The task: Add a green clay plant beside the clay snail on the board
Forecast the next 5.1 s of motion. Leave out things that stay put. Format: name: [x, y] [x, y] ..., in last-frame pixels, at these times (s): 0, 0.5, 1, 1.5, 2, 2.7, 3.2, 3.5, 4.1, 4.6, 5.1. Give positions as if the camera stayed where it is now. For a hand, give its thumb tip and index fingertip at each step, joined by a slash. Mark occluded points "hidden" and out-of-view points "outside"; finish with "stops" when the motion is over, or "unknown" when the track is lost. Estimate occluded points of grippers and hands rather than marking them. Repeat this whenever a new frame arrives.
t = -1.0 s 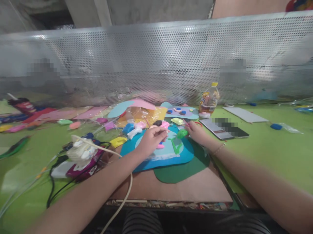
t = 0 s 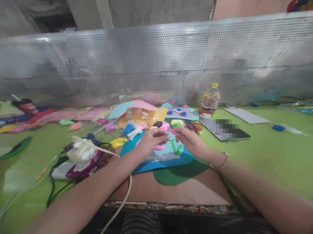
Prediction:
pink sculpting tool: [173, 131] [173, 132] [170, 137] [176, 140] [176, 142] [176, 142] [176, 143] stops
left hand: [169, 136]/[167, 136] [172, 136]/[171, 140] [172, 141]/[172, 141] [172, 140]/[173, 143] stops
right hand: [179, 135]/[171, 134] [176, 137]/[172, 134] [173, 142]/[169, 140] [173, 141]/[170, 141] [176, 141]/[170, 141] [176, 141]/[171, 140] stops

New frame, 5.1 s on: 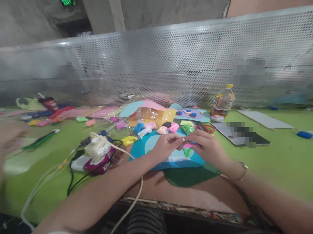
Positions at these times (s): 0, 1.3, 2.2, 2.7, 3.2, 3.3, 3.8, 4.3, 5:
pink sculpting tool: [187, 146] [189, 141] [190, 141] [188, 140] [188, 141] [187, 141] [188, 141] [192, 135] [192, 135]
left hand: [186, 139]/[184, 145] [184, 139]/[184, 143] [186, 141]/[184, 142] [186, 140]/[185, 143] [186, 141]/[183, 142] [186, 142]/[183, 142] [186, 140]/[184, 141] [185, 139]/[184, 144] [187, 143]/[186, 152]

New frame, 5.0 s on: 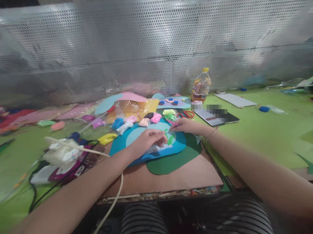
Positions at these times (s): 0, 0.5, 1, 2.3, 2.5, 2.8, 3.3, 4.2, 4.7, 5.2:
pink sculpting tool: [173, 124] [172, 125] [172, 125] [171, 126] [171, 126] [173, 124] [174, 131] stops
left hand: [165, 133]/[166, 142] [165, 133]/[166, 143] [165, 134]/[166, 144] [169, 148]/[172, 149] [169, 148]/[171, 149] [169, 147]/[171, 148] [169, 148]/[171, 150] stops
right hand: [173, 131]/[170, 132] [173, 133]/[170, 134] [173, 133]/[171, 133] [173, 134]/[171, 134] [173, 134]/[171, 134] [176, 130]/[171, 131] [179, 131]/[172, 136] [180, 131]/[172, 136] [180, 131]/[172, 136] [182, 131]/[173, 136]

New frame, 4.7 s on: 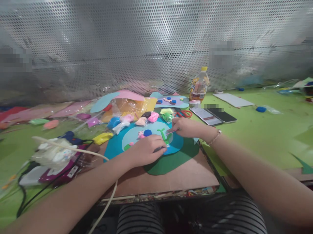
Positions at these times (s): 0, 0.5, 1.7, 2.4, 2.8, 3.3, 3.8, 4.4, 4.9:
left hand: [166, 149]/[167, 151] [166, 150]/[167, 152] [166, 149]/[166, 152] [164, 145]/[165, 147] [165, 149]/[164, 142] stops
right hand: [177, 131]/[169, 135] [179, 130]/[170, 136] [179, 130]/[174, 136] [179, 129]/[176, 134] [179, 132]/[176, 138] [180, 133]/[175, 139] [179, 133]/[174, 139] [180, 133]/[174, 138] [180, 131]/[176, 137]

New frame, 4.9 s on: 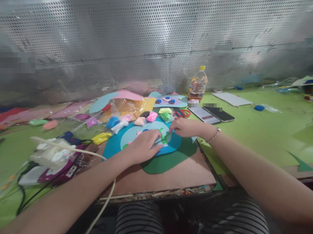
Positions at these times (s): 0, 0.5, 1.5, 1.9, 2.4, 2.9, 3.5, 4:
pink sculpting tool: [171, 130] [171, 132] [169, 133] [170, 128] [170, 133] [170, 129] [170, 119] [169, 123]
left hand: [161, 146]/[162, 139] [162, 146]/[162, 140] [155, 137]/[155, 134] [155, 137]/[156, 134] [156, 138]/[156, 134] [156, 138]/[156, 135] [164, 148]/[167, 142] [171, 183]/[181, 156]
right hand: [178, 131]/[174, 136] [179, 134]/[179, 138] [176, 134]/[173, 137] [176, 131]/[170, 133] [177, 134]/[171, 136] [175, 131]/[169, 134] [170, 121]/[161, 114] [167, 118]/[164, 120]

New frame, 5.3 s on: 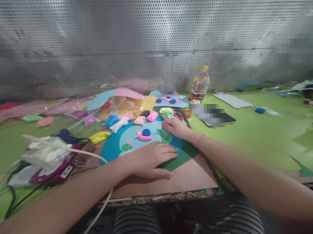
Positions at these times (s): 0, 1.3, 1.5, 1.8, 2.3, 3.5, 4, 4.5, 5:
pink sculpting tool: [165, 120] [165, 119] [163, 121] [166, 116] [166, 118] [174, 119] stops
left hand: [173, 180]/[182, 158] [174, 179]/[181, 158] [173, 179]/[181, 158] [174, 179]/[181, 158] [173, 180]/[180, 158] [174, 168]/[187, 164] unknown
right hand: [164, 125]/[164, 130] [161, 125]/[161, 130] [161, 126]/[162, 131] [163, 122]/[161, 126] [164, 124]/[161, 127] [169, 120]/[166, 122] [167, 119]/[165, 122] [168, 119]/[165, 122] [172, 120]/[169, 123]

